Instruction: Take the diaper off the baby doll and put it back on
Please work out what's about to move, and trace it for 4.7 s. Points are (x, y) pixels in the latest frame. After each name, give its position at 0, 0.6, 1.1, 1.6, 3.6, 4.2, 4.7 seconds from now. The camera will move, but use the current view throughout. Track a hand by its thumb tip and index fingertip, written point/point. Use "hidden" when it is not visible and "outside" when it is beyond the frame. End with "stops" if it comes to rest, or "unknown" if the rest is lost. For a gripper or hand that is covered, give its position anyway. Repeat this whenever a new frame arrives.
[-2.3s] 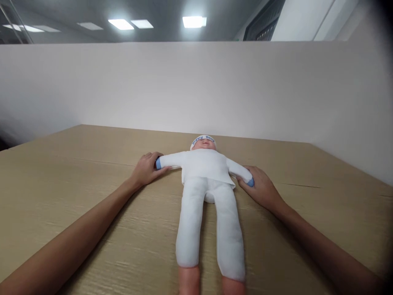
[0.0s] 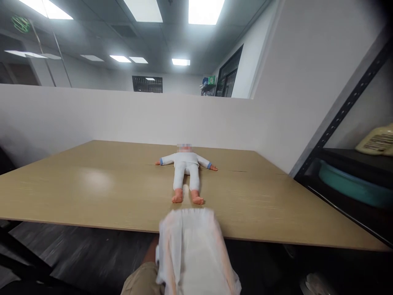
baby doll in white outfit: (187, 161) (187, 161) (187, 161) (187, 161) (181, 153) (184, 156) (184, 159)
white diaper with orange print: hidden hidden (185, 241) hidden (182, 177) stops

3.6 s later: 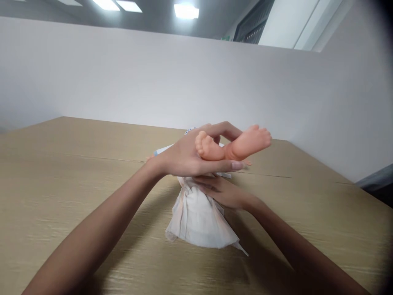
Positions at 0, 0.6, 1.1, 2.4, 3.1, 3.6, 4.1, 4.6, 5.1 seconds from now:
baby doll in white outfit: (200, 156) (202, 160) (199, 161) (199, 173) stops
white diaper with orange print: (200, 209) (212, 250) (212, 250) (211, 201) (201, 179) (203, 196) (202, 204) stops
left hand: (241, 166)/(241, 148) (227, 213)/(223, 185) (163, 231)/(181, 215) (192, 185)/(183, 190) (191, 153)/(183, 166) (188, 162)/(183, 168) (231, 188)/(221, 179) (227, 196)/(219, 173) (220, 194)/(221, 169)
right hand: (203, 176)/(198, 176) (221, 198)/(223, 173) (237, 214)/(220, 215) (229, 190)/(227, 199) (213, 162)/(207, 165) (232, 186)/(231, 184) (233, 195)/(240, 198) (235, 178)/(238, 186) (221, 187)/(217, 178)

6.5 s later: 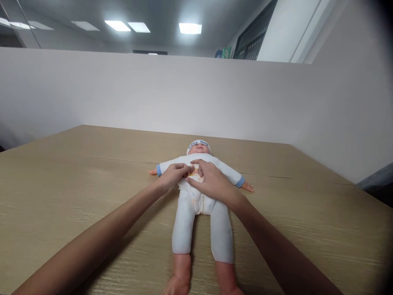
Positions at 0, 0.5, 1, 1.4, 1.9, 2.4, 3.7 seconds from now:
left hand: (195, 166)/(185, 175) (195, 169)/(188, 168) (196, 228)/(194, 227) (199, 207)/(187, 211) (196, 205)/(191, 206) (196, 202)/(184, 193) (198, 203)/(194, 203)
right hand: (189, 177)/(189, 166) (198, 170)/(193, 163) (215, 236)/(210, 229) (206, 212)/(209, 215) (205, 218)/(204, 206) (210, 205)/(217, 196) (206, 203)/(215, 211)

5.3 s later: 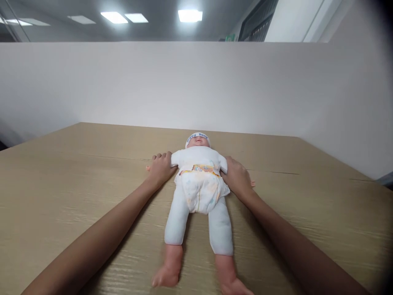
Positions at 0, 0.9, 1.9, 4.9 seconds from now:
baby doll in white outfit: (199, 167) hidden outside hidden
white diaper with orange print: (201, 189) hidden outside hidden
left hand: (176, 165)/(172, 160) outside unknown

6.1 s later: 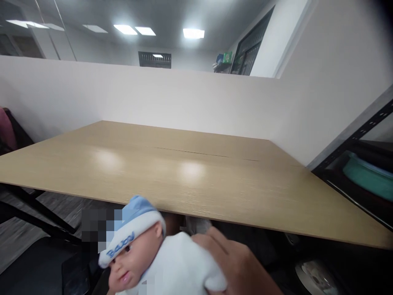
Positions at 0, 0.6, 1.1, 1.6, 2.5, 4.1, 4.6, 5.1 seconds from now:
baby doll in white outfit: (178, 279) (206, 232) (201, 207) (197, 163) (198, 146) stops
white diaper with orange print: (198, 225) hidden hidden hidden hidden hidden hidden (195, 214)
left hand: (166, 245)/(162, 215) (167, 213)/(178, 200) (169, 191)/(167, 182) (177, 155)/(170, 153) (171, 148)/(169, 144) unknown
right hand: (209, 275)/(190, 243) (234, 212)/(230, 201) (230, 199)/(230, 194) (216, 162)/(217, 161) (221, 155)/(226, 149) unknown

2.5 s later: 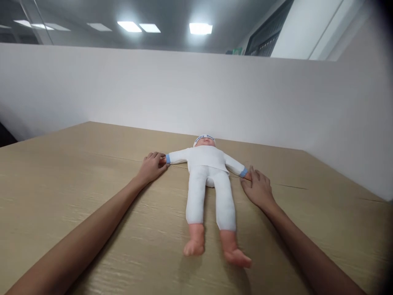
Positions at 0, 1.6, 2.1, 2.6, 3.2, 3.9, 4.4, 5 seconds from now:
white diaper with orange print: hidden hidden hidden outside outside (202, 272) (203, 246) (205, 214)

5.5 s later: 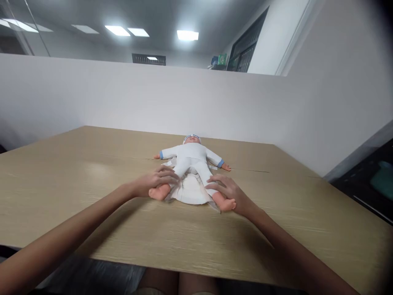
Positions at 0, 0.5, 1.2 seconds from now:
white diaper with orange print: (192, 187) (192, 187) (193, 174)
left hand: (169, 193)/(180, 185) (167, 191)/(179, 192) (182, 167)/(179, 170)
right hand: (219, 194)/(205, 189) (220, 196)/(205, 193) (208, 173)/(205, 176)

